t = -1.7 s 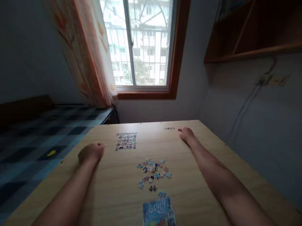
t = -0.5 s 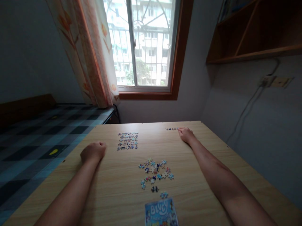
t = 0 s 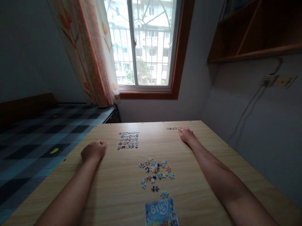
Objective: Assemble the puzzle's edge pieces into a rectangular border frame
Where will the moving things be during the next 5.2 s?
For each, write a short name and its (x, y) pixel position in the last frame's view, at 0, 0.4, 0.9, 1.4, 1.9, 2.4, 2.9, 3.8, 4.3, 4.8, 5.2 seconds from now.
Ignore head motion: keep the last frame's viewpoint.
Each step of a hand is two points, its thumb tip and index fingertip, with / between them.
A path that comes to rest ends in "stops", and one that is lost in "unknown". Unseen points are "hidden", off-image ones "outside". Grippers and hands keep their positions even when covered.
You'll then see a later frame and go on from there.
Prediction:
pale jigsaw piece: hidden hidden hidden hidden hidden (157, 156) (164, 147) (169, 133) (169, 131) stops
left hand: (103, 143)/(102, 147) (103, 143)/(102, 147) (103, 143)/(102, 147) (109, 143)/(108, 146) (142, 163)/(145, 163) (151, 156)/(156, 156) (156, 154)/(157, 157) (153, 156)/(156, 157) (153, 156)/(156, 157) (151, 152)/(155, 153) (149, 153)/(151, 152)
right hand: (179, 131)/(177, 130) (179, 130)/(178, 129) (180, 130)/(178, 129) (181, 131)/(180, 128) (176, 139)/(173, 136) (166, 152)/(157, 153) (163, 147)/(164, 147) (170, 134)/(169, 135) (170, 133)/(168, 132) (170, 133)/(168, 131) (160, 150)/(159, 148)

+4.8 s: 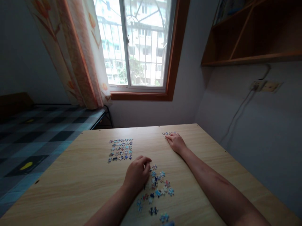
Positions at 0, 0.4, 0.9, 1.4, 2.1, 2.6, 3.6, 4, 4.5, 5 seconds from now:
multicolored jigsaw piece: hidden (155, 167) (159, 160) (172, 139) (169, 136) stops
dark blue and white jigsaw piece: hidden hidden hidden hidden hidden hidden (149, 169) (157, 157) (174, 140) (172, 137)
left hand: (148, 164)/(152, 164) (145, 165)/(148, 162) (146, 165)/(147, 166) (147, 165)/(149, 164) (147, 165)/(150, 163) (148, 166)/(150, 163) (140, 157)/(144, 159) (142, 157)/(144, 160) stops
right hand: (167, 138)/(165, 137) (157, 159)/(156, 157) (164, 160)/(157, 160) (173, 140)/(171, 140) (172, 135)/(170, 135) (171, 138)/(167, 138) (161, 157)/(154, 162) (161, 158)/(156, 159) (175, 139)/(173, 139) (173, 138)/(171, 138)

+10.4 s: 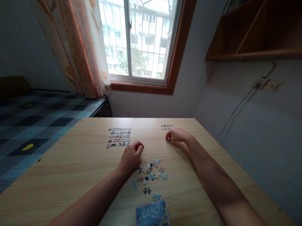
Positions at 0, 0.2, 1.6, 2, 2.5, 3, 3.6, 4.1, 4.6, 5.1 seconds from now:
light blue jigsaw piece: (168, 141) (175, 135) (172, 129) stops
right hand: (171, 140)/(166, 142) (177, 134)/(174, 134) (172, 130)/(171, 128) (172, 129)/(171, 128) (172, 129)/(170, 128) (172, 129)/(171, 128) (174, 128)/(172, 127) (174, 128)/(172, 128) (164, 142)/(164, 135) (163, 163)/(161, 164)

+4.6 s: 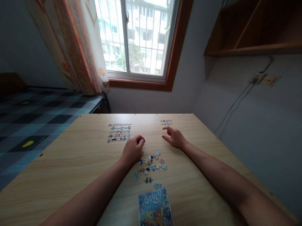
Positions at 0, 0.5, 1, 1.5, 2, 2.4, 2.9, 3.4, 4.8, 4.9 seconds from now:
pale blue jigsaw piece: (158, 154) (160, 153) (181, 132) (178, 124) (177, 124) (175, 124) stops
right hand: (164, 136)/(163, 130) (162, 155)/(161, 156) (181, 131)/(181, 133) (180, 124)/(177, 120) (178, 124)/(177, 124) (176, 124)/(174, 124) (175, 124)/(174, 125) (174, 124)/(173, 124) (157, 151)/(163, 148) (156, 158)/(161, 153)

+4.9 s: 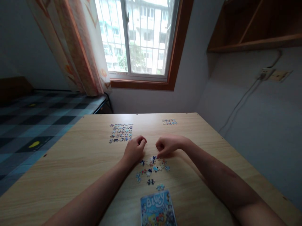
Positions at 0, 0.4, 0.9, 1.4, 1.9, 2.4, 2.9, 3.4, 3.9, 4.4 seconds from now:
whitish jigsaw piece: (157, 158) (163, 138) (166, 130) (165, 127) stops
navy and white jigsaw piece: (153, 159) (153, 159) (153, 159) (153, 159) (153, 159) (153, 159) (153, 158) (168, 136) (171, 130) (170, 128)
right hand: (159, 159)/(164, 153) (163, 137)/(167, 138) (167, 130)/(166, 130) (166, 128)/(164, 128) (166, 128)/(163, 127) (168, 125)/(165, 125) (154, 157)/(155, 153) (170, 136)/(168, 137) (172, 127)/(173, 129) (171, 128)/(169, 128)

